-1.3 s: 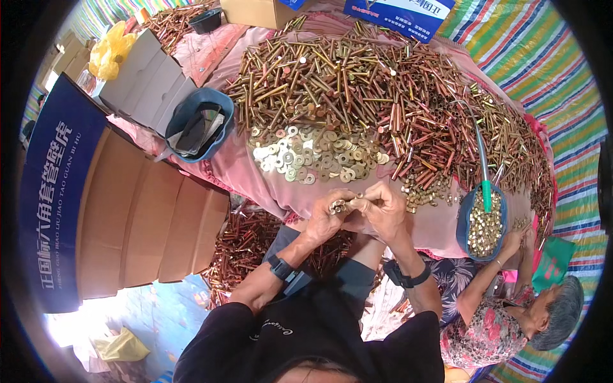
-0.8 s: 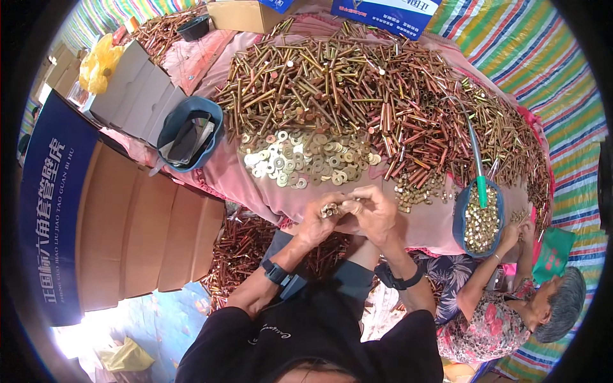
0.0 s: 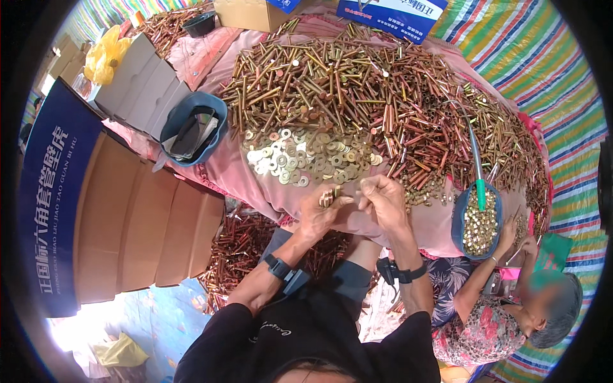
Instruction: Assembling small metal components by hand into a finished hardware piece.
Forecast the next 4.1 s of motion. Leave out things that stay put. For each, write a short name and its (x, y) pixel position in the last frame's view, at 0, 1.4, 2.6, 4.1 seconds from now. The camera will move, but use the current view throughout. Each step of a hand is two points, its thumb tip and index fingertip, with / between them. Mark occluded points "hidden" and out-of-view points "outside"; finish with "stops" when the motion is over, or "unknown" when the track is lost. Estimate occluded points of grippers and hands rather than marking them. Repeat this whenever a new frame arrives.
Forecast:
bunch of brass sleeve anchor bolts: (328, 198) (339, 206) (335, 204) (340, 205)
right hand: (361, 183)/(359, 186) (374, 172)/(379, 164) (392, 189)/(395, 182) (362, 193)/(357, 175)

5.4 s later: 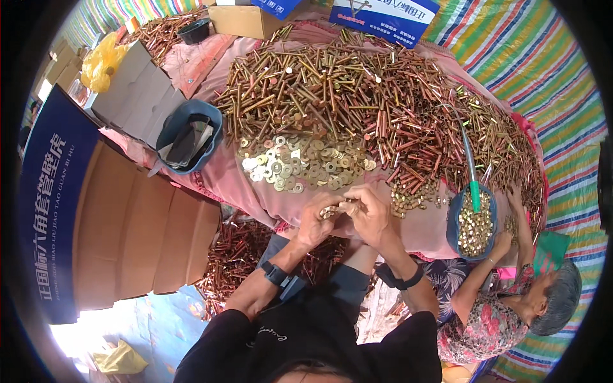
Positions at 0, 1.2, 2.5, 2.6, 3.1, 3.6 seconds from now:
left hand: (334, 214)/(342, 200) (338, 199)/(338, 191) (341, 204)/(344, 196) stops
right hand: (339, 204)/(350, 195) (359, 184)/(354, 190) (371, 175)/(372, 180) (366, 180)/(367, 182) (350, 202)/(355, 196) (354, 210)/(355, 203)

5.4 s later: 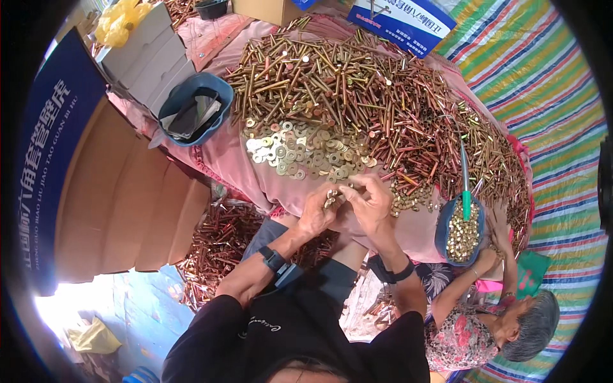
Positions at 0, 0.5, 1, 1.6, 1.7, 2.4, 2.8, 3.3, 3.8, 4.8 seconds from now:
bunch of brass sleeve anchor bolts: (331, 197) (330, 198) (328, 201) (323, 199) (323, 196) (332, 206) (331, 203) (326, 204) (336, 206) (317, 195)
left hand: (342, 199)/(345, 189) (345, 198)/(345, 191) (342, 199)/(343, 193) (337, 197)/(341, 181) (338, 196)/(341, 180) (333, 206)/(347, 187) (333, 206)/(343, 186) (340, 203)/(344, 184) (341, 203)/(351, 188) (331, 195)/(331, 172)
right hand: (349, 190)/(352, 180) (344, 195)/(351, 191) (345, 198)/(352, 192) (360, 171)/(364, 165) (360, 169)/(363, 163) (352, 191)/(349, 200) (349, 190)/(344, 197) (380, 158)/(372, 147) (390, 181)/(391, 174) (369, 226)/(366, 225)

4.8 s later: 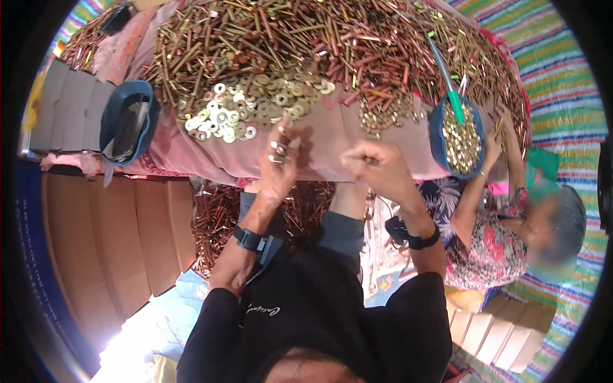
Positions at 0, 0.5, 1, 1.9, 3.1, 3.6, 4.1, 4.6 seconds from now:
bunch of brass sleeve anchor bolts: (280, 147) (273, 146) (259, 148) (262, 147) (261, 149) (261, 149) (271, 145) (262, 146)
left hand: (295, 142)/(286, 117) (281, 133)/(277, 120) (261, 132)/(256, 122) (269, 133)/(260, 123) (263, 134)/(256, 126) (263, 132)/(255, 125) (277, 130)/(275, 124) (265, 129)/(258, 124)
right hand: (346, 163)/(343, 162) (366, 236)/(369, 239) (348, 227)/(354, 229) (349, 226)/(354, 223) (358, 213)/(364, 209) (354, 219)/(359, 215) (382, 245)/(386, 239) (349, 221)/(358, 219)

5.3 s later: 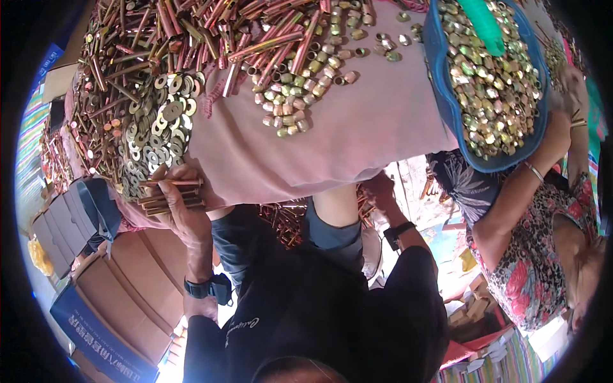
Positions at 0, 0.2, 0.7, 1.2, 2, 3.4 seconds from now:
bunch of brass sleeve anchor bolts: (171, 196) (171, 194) (167, 196) (170, 185) (178, 179) (213, 162)
left hand: (161, 183)/(162, 165) (159, 182)/(161, 164) (156, 184)/(160, 167) (159, 174)/(161, 156) (176, 168)/(175, 147) (224, 153)/(216, 141)
right hand: (366, 175)/(373, 166) (362, 177)/(366, 171) (391, 173)/(396, 170) (371, 183)/(375, 174) (411, 198)/(405, 181) (266, 169)/(249, 142)

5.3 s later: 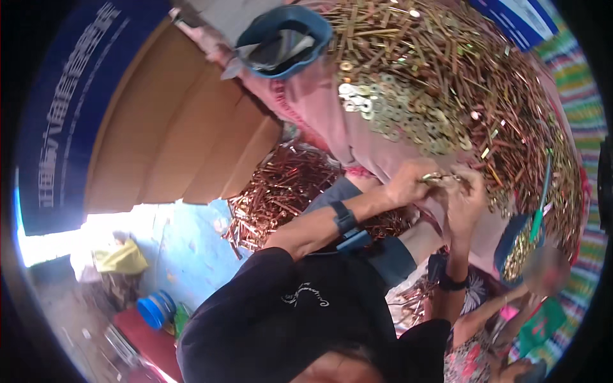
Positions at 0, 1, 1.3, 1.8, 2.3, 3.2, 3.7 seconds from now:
bunch of brass sleeve anchor bolts: (433, 178) (420, 169) (423, 173) (427, 174) (422, 174) (414, 169) (414, 169)
left hand: (434, 178)/(442, 175) (427, 175)/(437, 149) (430, 179)/(440, 154) (427, 180)/(433, 180) (420, 175)/(438, 158) (426, 174)/(433, 163) (424, 173)/(433, 155)
right hand: (450, 175)/(456, 170) (460, 144)/(461, 141) (455, 143)/(457, 137) (448, 170)/(441, 161) (487, 169)/(494, 163) (475, 182)/(477, 175) (474, 174)/(480, 174)

